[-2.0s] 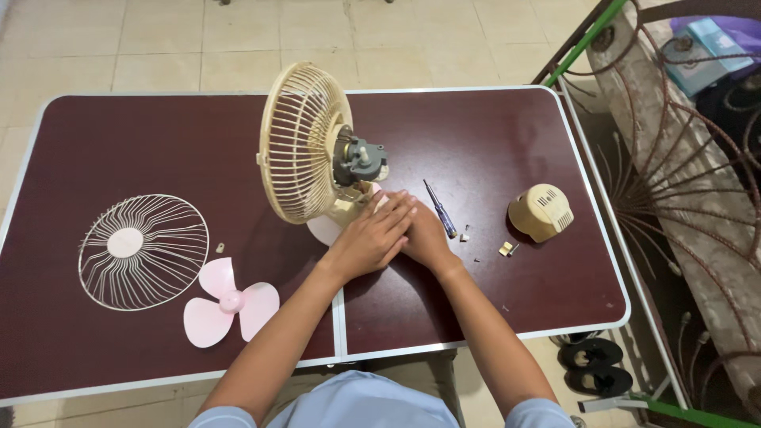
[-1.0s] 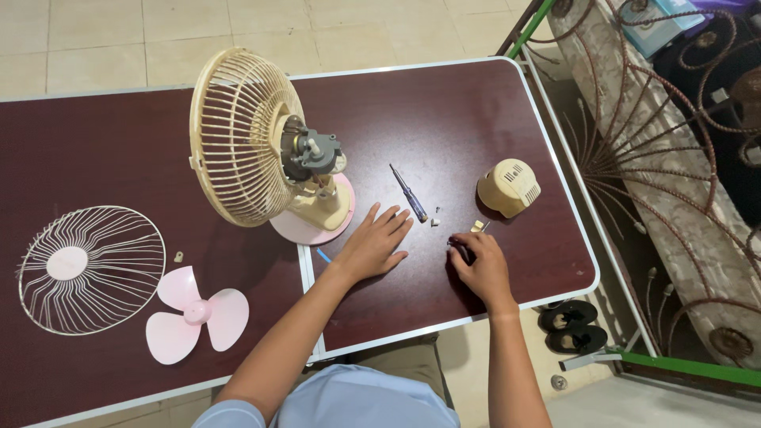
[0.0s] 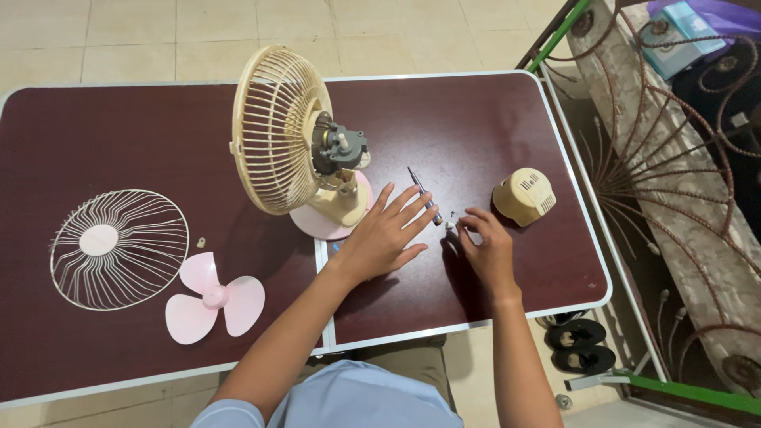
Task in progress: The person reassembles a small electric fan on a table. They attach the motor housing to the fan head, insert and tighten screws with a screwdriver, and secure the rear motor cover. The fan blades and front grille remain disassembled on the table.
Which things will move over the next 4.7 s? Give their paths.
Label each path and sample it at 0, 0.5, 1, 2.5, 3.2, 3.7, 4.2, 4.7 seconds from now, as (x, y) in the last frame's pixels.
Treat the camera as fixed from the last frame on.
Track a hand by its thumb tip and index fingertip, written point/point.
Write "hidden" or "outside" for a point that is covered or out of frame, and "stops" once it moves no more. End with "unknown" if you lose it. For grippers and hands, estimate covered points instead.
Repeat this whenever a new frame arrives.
small metal screw: (458, 222) (419, 189) (362, 162) (303, 167) hidden hidden hidden hidden
left hand: (423, 249)/(435, 208) (392, 226)/(398, 183) (342, 198)/(332, 152) (327, 201)/(317, 169) (360, 209)/(351, 160) (403, 219)/(406, 166) (425, 224)/(438, 183) (422, 220)/(433, 187)
right hand: (460, 227)/(463, 219) (424, 190)/(426, 181) (379, 162)/(378, 154) (332, 178)/(324, 169) (356, 180)/(347, 130) (403, 191)/(404, 158) (432, 204)/(437, 186) (433, 217)/(441, 214)

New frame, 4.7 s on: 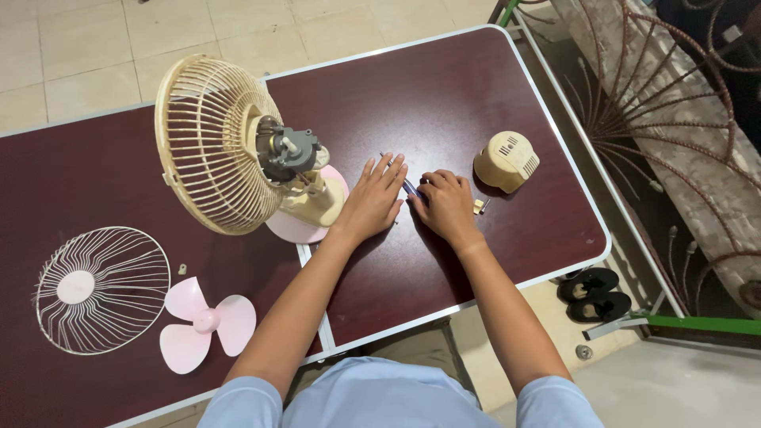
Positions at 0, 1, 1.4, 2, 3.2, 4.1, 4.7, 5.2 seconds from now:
blue-handled screwdriver: (407, 185) (382, 118) (340, 111) (281, 124) (227, 133) (232, 129) (215, 150) (209, 152)
left hand: (401, 202)/(405, 166) (396, 192)/(395, 139) (336, 200)/(319, 137) (272, 211)/(215, 143) (253, 209)/(211, 149) (252, 210)/(210, 148) (253, 213)/(218, 155) (253, 211)/(214, 155)
right hand: (412, 198)/(420, 192) (405, 132)/(410, 117) (371, 107)/(370, 87) (286, 97)/(274, 77) (217, 112)/(166, 71) (216, 102)/(169, 51) (198, 125)/(150, 91) (186, 126)/(159, 98)

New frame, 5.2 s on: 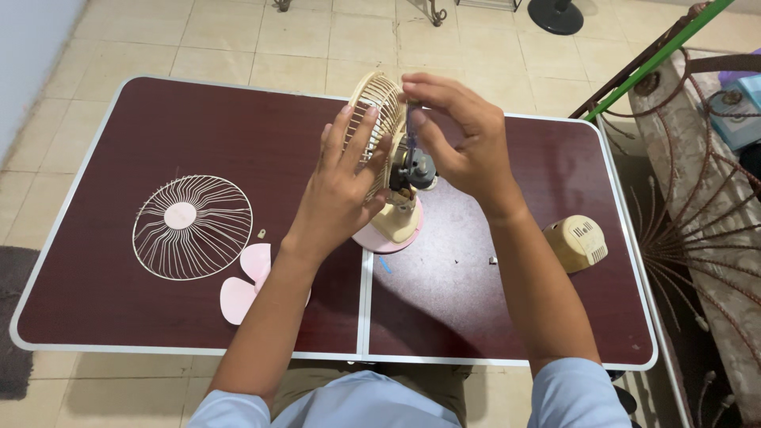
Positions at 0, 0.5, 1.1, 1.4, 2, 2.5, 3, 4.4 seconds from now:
right hand: (412, 115)/(407, 90) (422, 111)/(414, 90) (413, 117)/(408, 94) (416, 117)/(415, 103) (416, 121)/(408, 107) (421, 124)/(411, 106) (418, 128)/(409, 101) (411, 130)/(413, 112)

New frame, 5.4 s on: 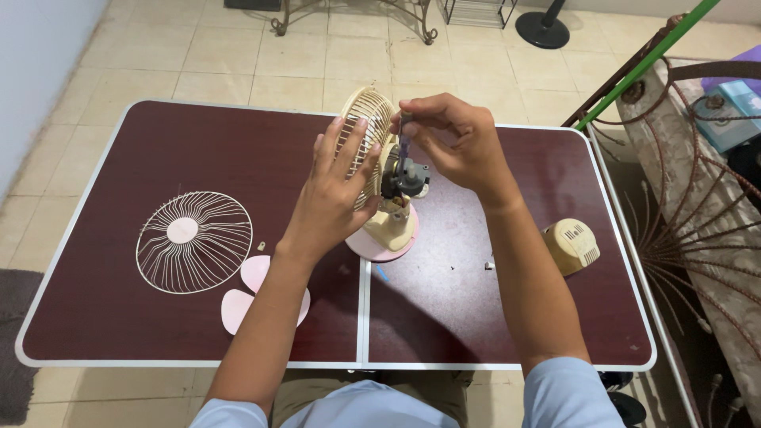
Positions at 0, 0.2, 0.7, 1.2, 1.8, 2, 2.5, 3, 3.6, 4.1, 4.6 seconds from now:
blue-handled screwdriver: (403, 143) (403, 142) (402, 145) (442, 144) (479, 168) (475, 191) (468, 232) (463, 246) stops
left hand: (378, 201)/(382, 146) (377, 201)/(382, 147) (376, 200)/(379, 145) (401, 193)/(396, 136) (465, 237)/(485, 195) (469, 253)/(491, 215) (460, 249)/(478, 216) (457, 250)/(473, 222) (462, 255)/(479, 227) (473, 268)/(488, 234) (475, 263)/(492, 229)
right hand: (407, 130)/(404, 108) (405, 130)/(403, 108) (402, 144)/(396, 112) (475, 154)/(486, 139) (505, 205)/(520, 206) (496, 222)/(508, 222) (480, 241)/(486, 239) (477, 250)/(484, 247) (484, 248)/(490, 246) (496, 240)/(502, 239) (497, 237)/(499, 238)

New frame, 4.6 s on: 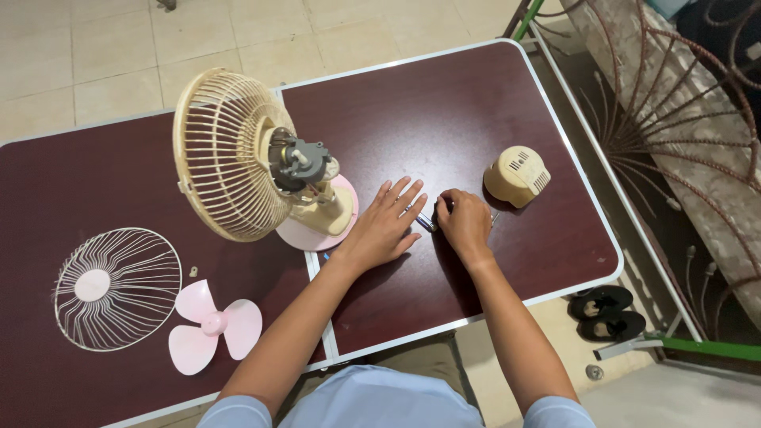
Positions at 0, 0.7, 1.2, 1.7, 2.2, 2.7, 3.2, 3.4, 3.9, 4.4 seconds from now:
small metal screw: (441, 197) (392, 150) (339, 131) (322, 142) (320, 148) (322, 148) hidden hidden hidden hidden
left hand: (418, 237)/(426, 197) (370, 213)/(364, 163) (326, 208)/(308, 158) (307, 206)/(289, 158) (305, 202)/(289, 158) (303, 203)/(288, 160) (310, 206)/(289, 159) (330, 209)/(313, 155) (387, 222)/(388, 175) (394, 226)/(404, 185)
right hand: (441, 199)/(444, 198) (394, 160)/(389, 150) (338, 142)/(331, 131) (322, 152)/(310, 143) (317, 156)/(310, 147) (314, 161)/(312, 147) (324, 159)/(315, 139) (334, 165)/(325, 138) (383, 188)/(379, 167) (405, 205)/(407, 183)

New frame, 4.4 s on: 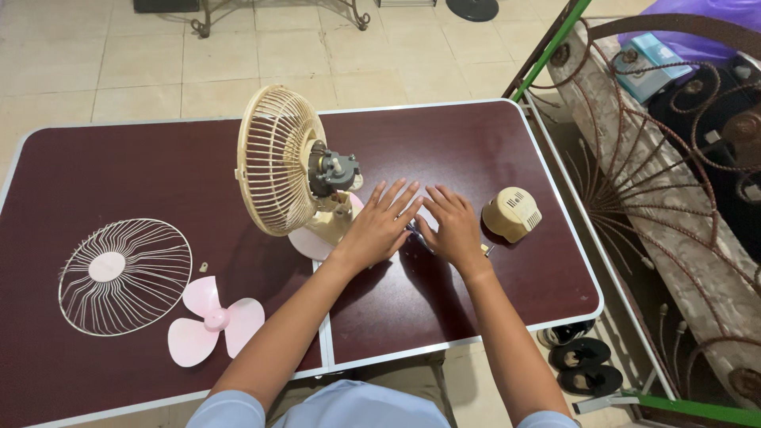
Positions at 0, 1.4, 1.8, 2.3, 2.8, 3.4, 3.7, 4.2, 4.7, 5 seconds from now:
blue-handled screwdriver: (415, 229) (425, 207) (429, 191) (404, 170) (360, 147) (374, 128) (371, 127) (362, 128) (345, 126) (339, 134)
left hand: (406, 235)/(420, 198) (396, 211)/(418, 184) (401, 194)/(416, 162) (374, 166)/(387, 134) (322, 149)/(329, 117) (350, 186)/(330, 142) (350, 186)/(331, 145) stops
right hand: (418, 217)/(422, 198) (432, 218)/(438, 205) (438, 201)/(445, 186) (418, 182)/(423, 162) (377, 156)/(388, 137) (388, 110)/(397, 73) (383, 106)/(391, 68) (372, 105)/(379, 67) (347, 105)/(348, 50) (341, 120)/(331, 63)

